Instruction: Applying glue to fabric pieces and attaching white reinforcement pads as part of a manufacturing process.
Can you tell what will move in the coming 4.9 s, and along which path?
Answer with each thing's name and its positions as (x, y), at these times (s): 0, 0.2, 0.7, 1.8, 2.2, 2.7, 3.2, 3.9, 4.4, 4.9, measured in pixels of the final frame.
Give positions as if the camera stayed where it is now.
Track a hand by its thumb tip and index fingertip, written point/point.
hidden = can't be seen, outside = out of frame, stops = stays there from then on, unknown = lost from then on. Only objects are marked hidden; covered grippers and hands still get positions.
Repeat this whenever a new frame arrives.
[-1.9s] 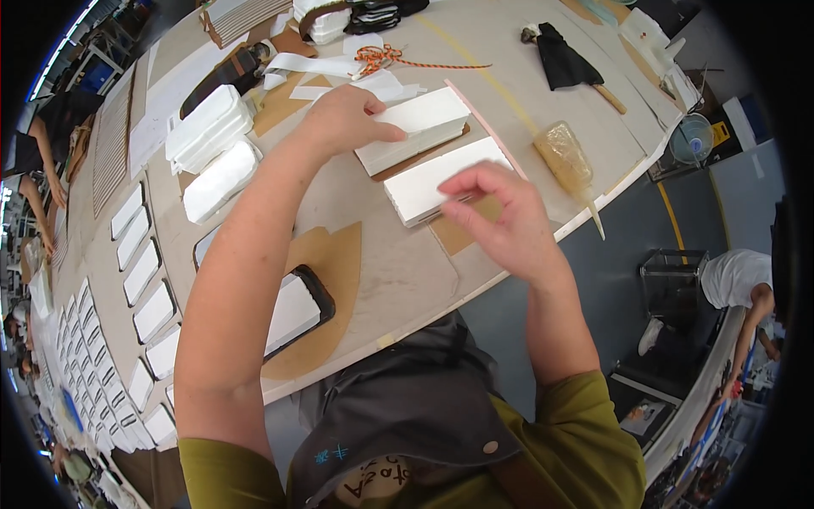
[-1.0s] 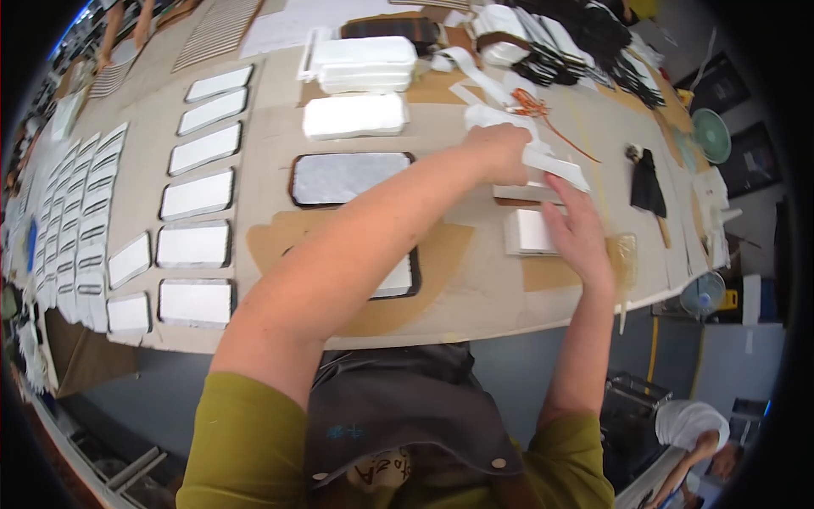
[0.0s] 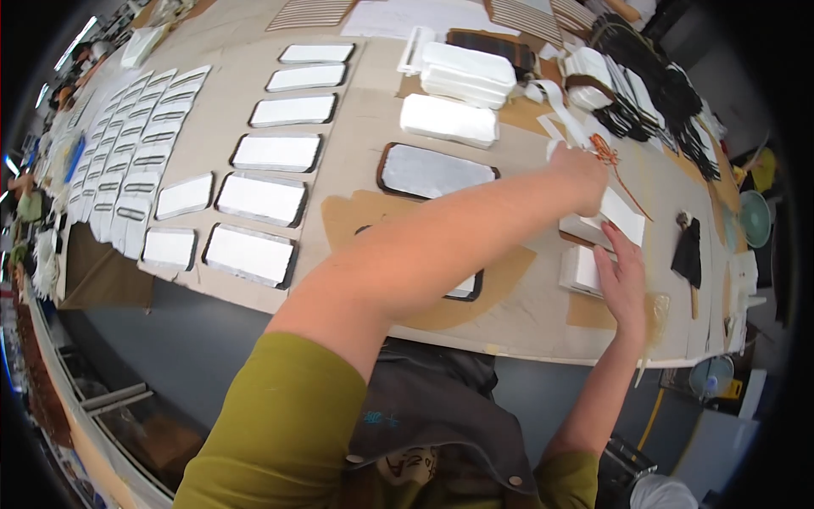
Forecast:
white rectangular reinforcement pad: (610, 207) (598, 195) (566, 186) (428, 172) (429, 174) (443, 179) stops
left hand: (579, 198)/(582, 183) (561, 191)/(567, 171) (527, 224)/(525, 187) (374, 179)/(388, 159) (373, 177)/(394, 165) (366, 177)/(394, 165) (377, 183)/(413, 175) (371, 175)/(381, 147) (367, 177)/(394, 161) (363, 176)/(400, 165)
right hand: (601, 251)/(607, 228) (594, 250)/(604, 225) (553, 211)/(569, 181) (442, 197)/(443, 163) (446, 198)/(444, 163) (502, 194)/(501, 185) (495, 191)/(497, 183) (477, 191)/(484, 170) (480, 189)/(484, 173) (491, 191)/(494, 178)

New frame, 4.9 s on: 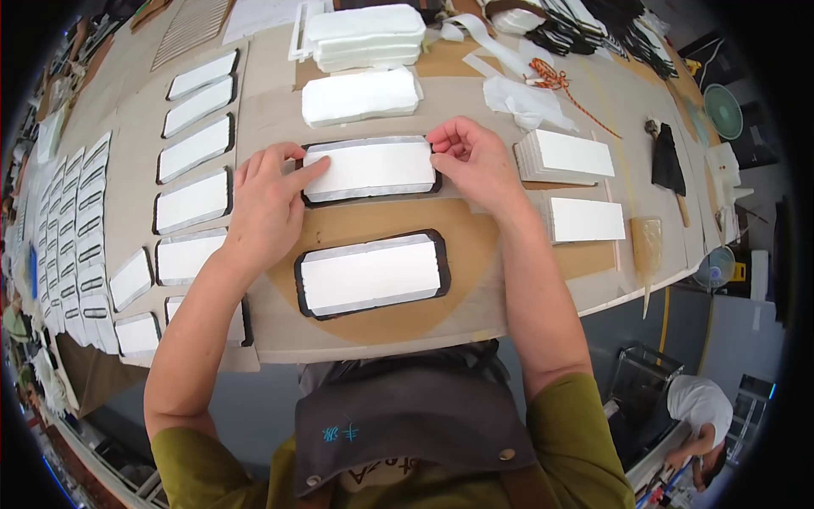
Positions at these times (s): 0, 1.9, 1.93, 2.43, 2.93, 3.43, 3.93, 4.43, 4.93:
white rectangular reinforcement pad: (369, 169) (382, 166) (375, 167) (373, 166) (376, 163) (381, 157) (372, 155) (374, 161) (373, 162)
plaid fabric piece with pale lining: (369, 171) (382, 168) (376, 168) (374, 167) (377, 163) (382, 158) (372, 156) (374, 162) (372, 164)
left hand: (285, 193)/(321, 165) (329, 175)/(340, 152) (312, 172)/(321, 149) (296, 189)/(300, 161) (295, 187)/(309, 171) (340, 181)/(362, 160) (408, 197)/(401, 153) (412, 194)/(414, 160) (406, 204)/(415, 172)
right hand: (434, 159)/(433, 143) (436, 167)/(444, 171) (438, 169)/(447, 173) (441, 160)/(455, 172) (436, 161)/(449, 160) (437, 141)/(446, 174) (443, 134)/(434, 161) (441, 146)/(433, 142) (438, 150)/(433, 140)

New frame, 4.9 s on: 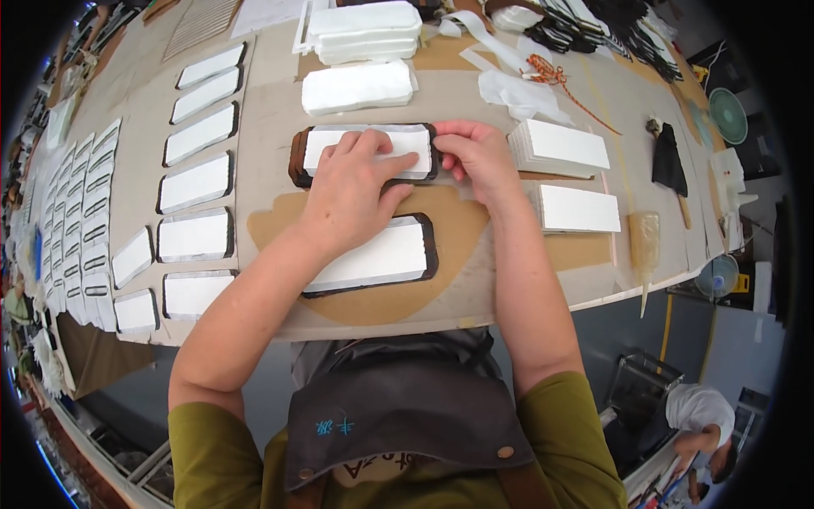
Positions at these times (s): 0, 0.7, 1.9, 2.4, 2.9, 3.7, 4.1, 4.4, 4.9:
white rectangular reinforcement pad: (369, 150) (368, 150) (373, 147) (376, 146) (375, 149) (373, 133) (186, 185) (122, 218) (119, 231)
plaid fabric piece with pale lining: (369, 151) (368, 151) (373, 148) (376, 147) (375, 150) (373, 133) (107, 170) (122, 218) (120, 232)
left hand: (399, 190)/(409, 160) (309, 153)/(300, 113) (330, 156)/(318, 127) (293, 143)/(288, 113) (296, 162)/(292, 134) (409, 148)/(399, 128) (117, 161)/(116, 157) (138, 213)/(147, 194) (150, 227)/(140, 207)
right hand: (433, 140)/(430, 131) (424, 149)/(431, 141) (426, 143)/(433, 139) (425, 143)/(433, 140) (425, 146)/(433, 144) (462, 109)/(438, 128) (454, 124)/(444, 127) (449, 126)/(441, 126) (459, 123)/(451, 122)

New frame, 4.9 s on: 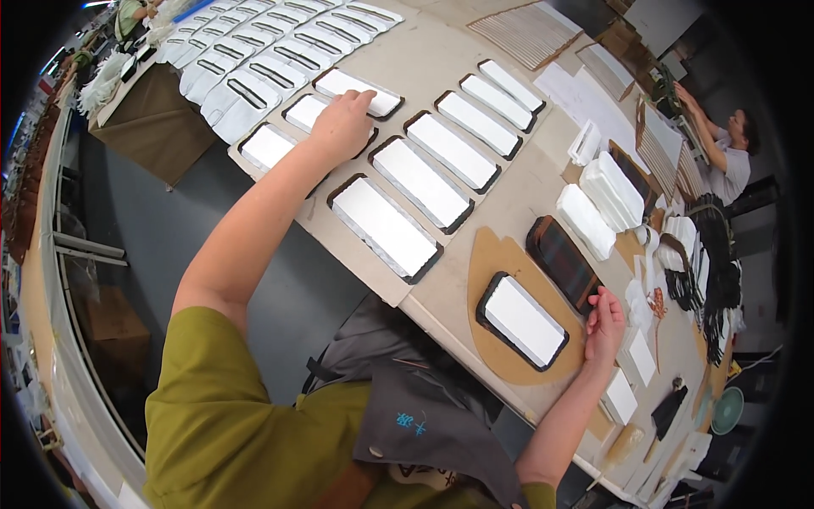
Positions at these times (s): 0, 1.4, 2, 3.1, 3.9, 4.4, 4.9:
plaid fabric piece with white pad: (523, 321) (522, 322) (530, 323) (555, 324) (523, 329) stops
left hand: (365, 120)/(372, 98) (513, 363)/(536, 345) (516, 359)/(532, 341) (529, 332)/(542, 325) (503, 376)/(528, 355) (489, 359)/(513, 340) (478, 292)/(493, 287)
right hand: (605, 295)/(600, 289) (550, 354)/(548, 355) (552, 350)/(549, 361) (565, 345)/(553, 337) (540, 353)/(543, 350) (542, 354)/(544, 354) (557, 356)/(561, 353)

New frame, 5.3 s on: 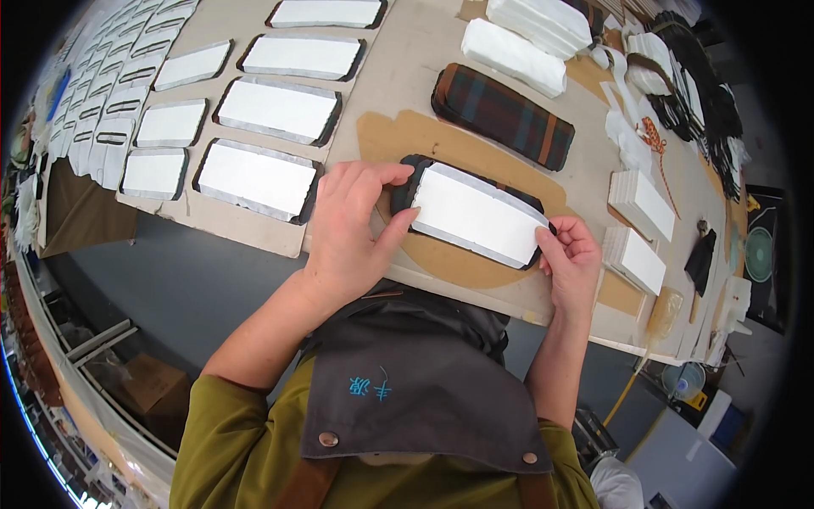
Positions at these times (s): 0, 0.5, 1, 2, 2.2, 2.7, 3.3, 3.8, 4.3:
plaid fabric piece with white pad: (478, 214) (477, 218) (477, 216) (223, 24) (231, 23) (221, 21) stops
translucent glue squeeze bottle: (664, 313) (664, 313) (664, 313) (664, 313) (664, 313) (664, 313) (653, 299) (725, 319) (715, 200)
left hand: (401, 212)/(408, 174) (397, 214)/(429, 195) (452, 266)/(489, 228) (217, 37)/(233, 26) (215, 40)/(236, 20) (433, 261)/(469, 247) (446, 249)/(468, 231) (463, 247)/(482, 224) (615, 299)/(642, 265)
right hand: (538, 230)/(542, 225) (534, 227)/(537, 221) (528, 223)/(533, 202) (544, 219)/(540, 208) (541, 223)/(537, 210) (642, 265)/(639, 257) (653, 301)/(656, 298) (730, 340)/(735, 304) (712, 196)/(715, 185)

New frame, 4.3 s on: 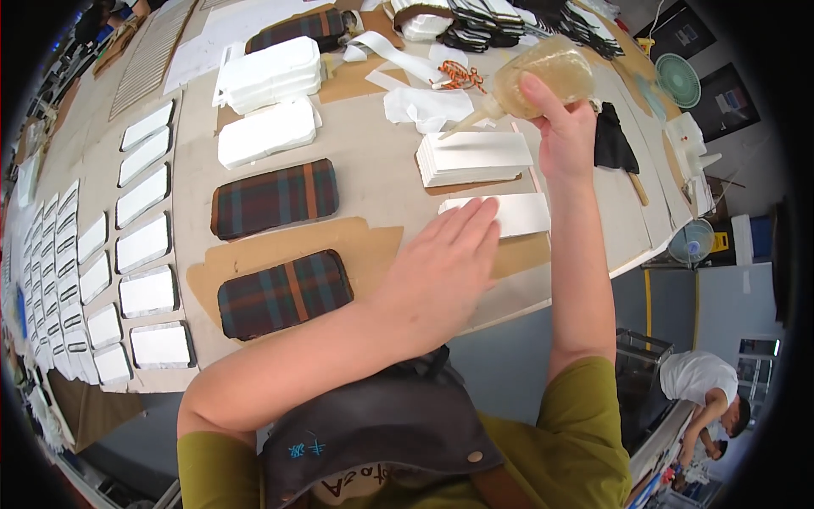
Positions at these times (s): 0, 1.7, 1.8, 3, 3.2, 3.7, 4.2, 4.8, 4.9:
translucent glue squeeze bottle: (542, 79) (523, 81) (525, 81) (567, 95) (581, 99) (548, 90) (609, 111) stops
left hand: (480, 278)/(487, 223) (526, 230)/(496, 167) (526, 230)/(497, 168) (524, 227)/(495, 167) (522, 227)/(493, 167) (520, 226)/(494, 167) (514, 221)/(492, 165) (500, 204)/(484, 167) (501, 204)/(486, 167)
right hand: (527, 80)/(533, 64) (510, 87)/(508, 74) (512, 84)/(510, 72) (543, 96)/(554, 81) (560, 100)/(571, 88) (522, 93)/(532, 79) (589, 107)/(604, 99) (589, 102)/(596, 94) (590, 104)/(597, 97)

